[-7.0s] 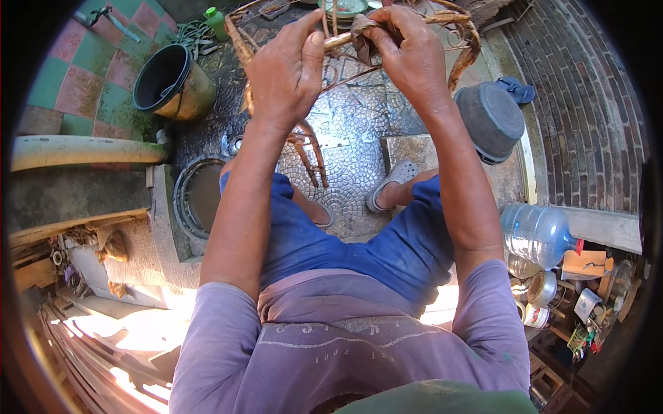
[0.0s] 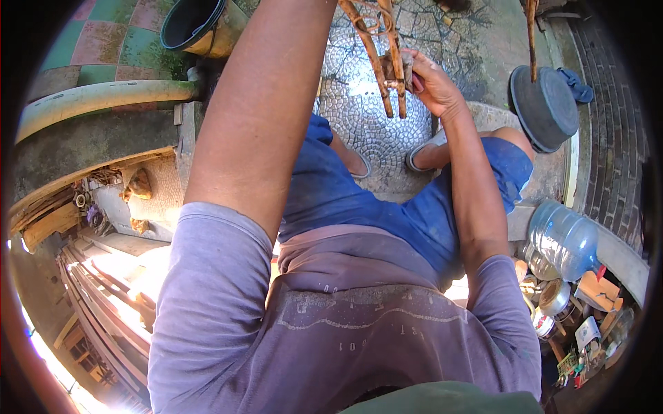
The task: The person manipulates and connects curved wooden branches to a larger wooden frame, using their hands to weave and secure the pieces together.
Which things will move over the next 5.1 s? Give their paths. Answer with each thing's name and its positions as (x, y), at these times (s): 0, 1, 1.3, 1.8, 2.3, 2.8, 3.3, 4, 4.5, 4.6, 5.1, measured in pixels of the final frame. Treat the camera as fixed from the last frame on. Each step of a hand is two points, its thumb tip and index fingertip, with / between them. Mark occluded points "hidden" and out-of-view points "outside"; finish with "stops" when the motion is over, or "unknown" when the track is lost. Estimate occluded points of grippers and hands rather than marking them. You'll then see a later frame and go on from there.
rusty ornate metal rack: (385, 16) (379, 1) outside outside outside outside outside outside outside outside outside
crumpled brown sanding cloth: (399, 68) (397, 51) (402, 46) (414, 38) (381, 7) (349, 19) (345, 10) outside outside outside outside
right hand: (405, 59)/(395, 53) (395, 55)/(401, 41) (396, 46)/(406, 33) (406, 39)/(417, 28) (389, 18)/outside (355, 20)/(352, 5) (351, 9)/outside (353, 1)/outside outside outside outside

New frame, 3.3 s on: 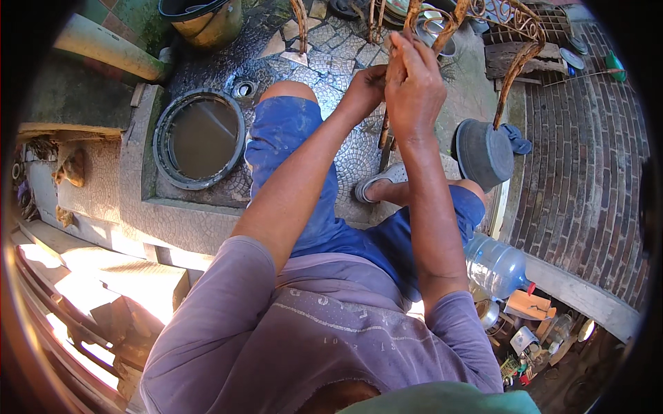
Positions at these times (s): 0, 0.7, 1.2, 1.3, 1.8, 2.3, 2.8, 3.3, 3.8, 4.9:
rusty ornate metal rack: (416, 10) outside outside outside outside (416, 2) (412, 3) (411, 18) (412, 5) (410, 11)
crumpled brown sanding cloth: (395, 52) (397, 41) (403, 30) (428, 40) (458, 3) (448, 49) (410, 83) (393, 104) (392, 110) (393, 115)
left hand: (397, 79)/(400, 74) (393, 80)/(400, 75) (396, 84)/(401, 77) (396, 79)/(398, 74) (399, 85)/(401, 81) (396, 89)/(399, 85) (391, 84)/(394, 79) (389, 82)/(399, 82) (397, 92)/(399, 89) (397, 93)/(397, 89)
right hand: (397, 53)/(396, 39) (408, 49)/(407, 33) (415, 39)/(415, 20) (445, 44)/(448, 25) (471, 5)/outside (462, 54)/(464, 42) (424, 89)/(423, 78) (408, 101)/(410, 92) (415, 112)/(416, 102) (472, 38)/(473, 27)

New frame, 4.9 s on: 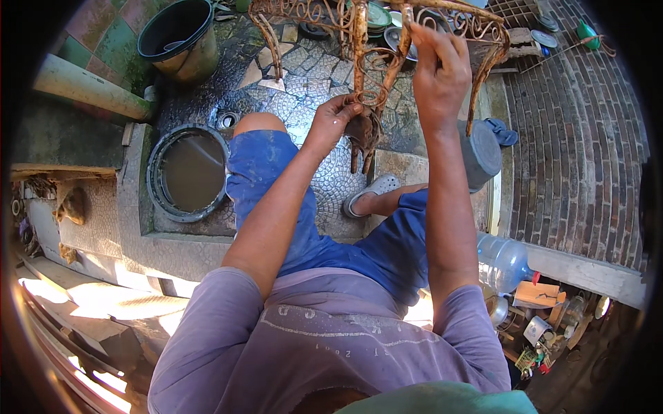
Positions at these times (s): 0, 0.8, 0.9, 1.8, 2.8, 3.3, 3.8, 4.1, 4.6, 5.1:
rusty ornate metal rack: (363, 23) (376, 22) (375, 21) (383, 24) (381, 22) (376, 22) (373, 12) (371, 22) (378, 32) (374, 36)
small scraping knife: (408, 23) (392, 49) (380, 27) (361, 45) (352, 43) (366, 39) (381, 35) (390, 32) (420, 15) (388, 14)
right hand: (418, 38)/(416, 27) (406, 58)/(400, 43) (399, 41)/(394, 24) (375, 57)/(367, 47) (367, 50)/(358, 39) (376, 31)/(369, 22) (370, 39)/(358, 28) (411, 41)/(402, 31) (431, 24)/(427, 16) (409, 21)/(406, 13)

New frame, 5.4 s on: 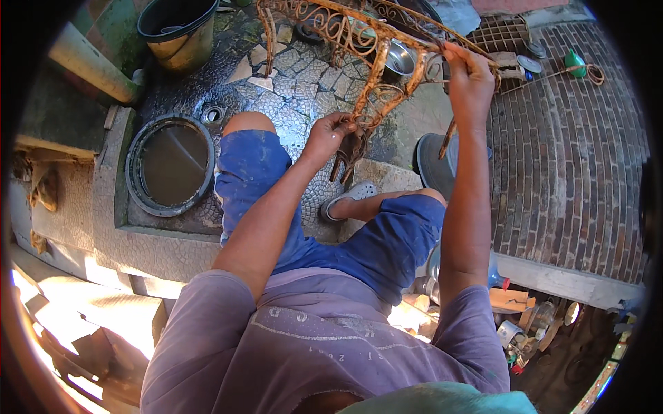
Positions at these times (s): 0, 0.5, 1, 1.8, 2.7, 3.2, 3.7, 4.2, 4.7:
rusty ornate metal rack: (382, 48) (381, 45) (385, 47) (381, 33) (378, 46) (377, 43) (372, 43) (384, 58) (384, 61)
small scraping knife: (437, 43) hidden hidden (381, 75) (387, 65) (392, 69) (397, 74) (405, 87) (382, 137)
left hand: (352, 126)/(355, 121) (354, 125)/(357, 120) (359, 130)/(363, 127) (351, 110)/(351, 106) (355, 121)/(358, 117) (355, 121)/(358, 117) (350, 117)/(352, 114) (355, 131)/(356, 126) (349, 122)/(350, 115)
right hand: (445, 51)/(443, 44) (392, 33)/(381, 27) (394, 57)/(382, 49) (394, 99)/(393, 80) (358, 94)/(382, 73) (358, 87)/(383, 64) (396, 114)/(403, 82) (409, 120)/(411, 96) (370, 155)/(371, 141)

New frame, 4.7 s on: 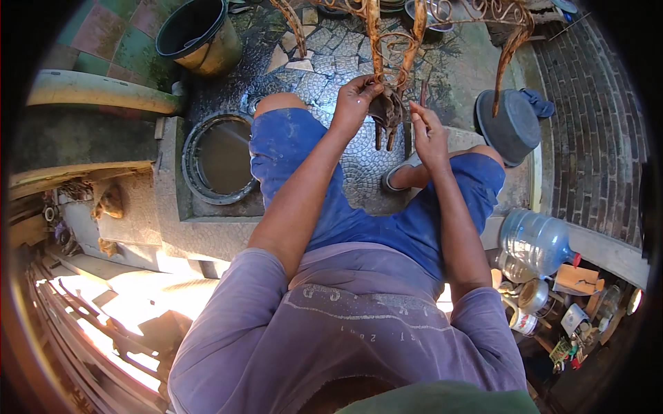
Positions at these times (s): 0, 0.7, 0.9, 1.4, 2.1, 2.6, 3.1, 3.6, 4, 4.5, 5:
rusty ornate metal rack: (399, 16) (368, 1) outside (362, 3) (357, 7) (358, 8) (366, 15) (372, 28) (375, 39) (368, 51) (371, 60)
crumpled brown sanding cloth: (384, 109) (352, 98) (349, 95) (319, 79) outside (331, 3) (330, 58) (350, 66) (351, 78) (352, 102) (358, 124)
left hand: (381, 85)/(382, 78) (326, 72)/(333, 73) (321, 72)/(329, 72) (312, 80)/(310, 76) (333, 31)/(352, 15) (316, 57)/(338, 28) (335, 68)/(334, 43) (345, 53)/(333, 53) (349, 71)/(339, 71) (351, 96)/(343, 96) (356, 124)/(351, 124)
right hand: (414, 116)/(412, 102) (374, 114)/(375, 107) (374, 110)/(372, 107) (368, 120)/(370, 107) (365, 123)/(367, 111) (365, 122)/(367, 112) (367, 117)/(371, 106) stops

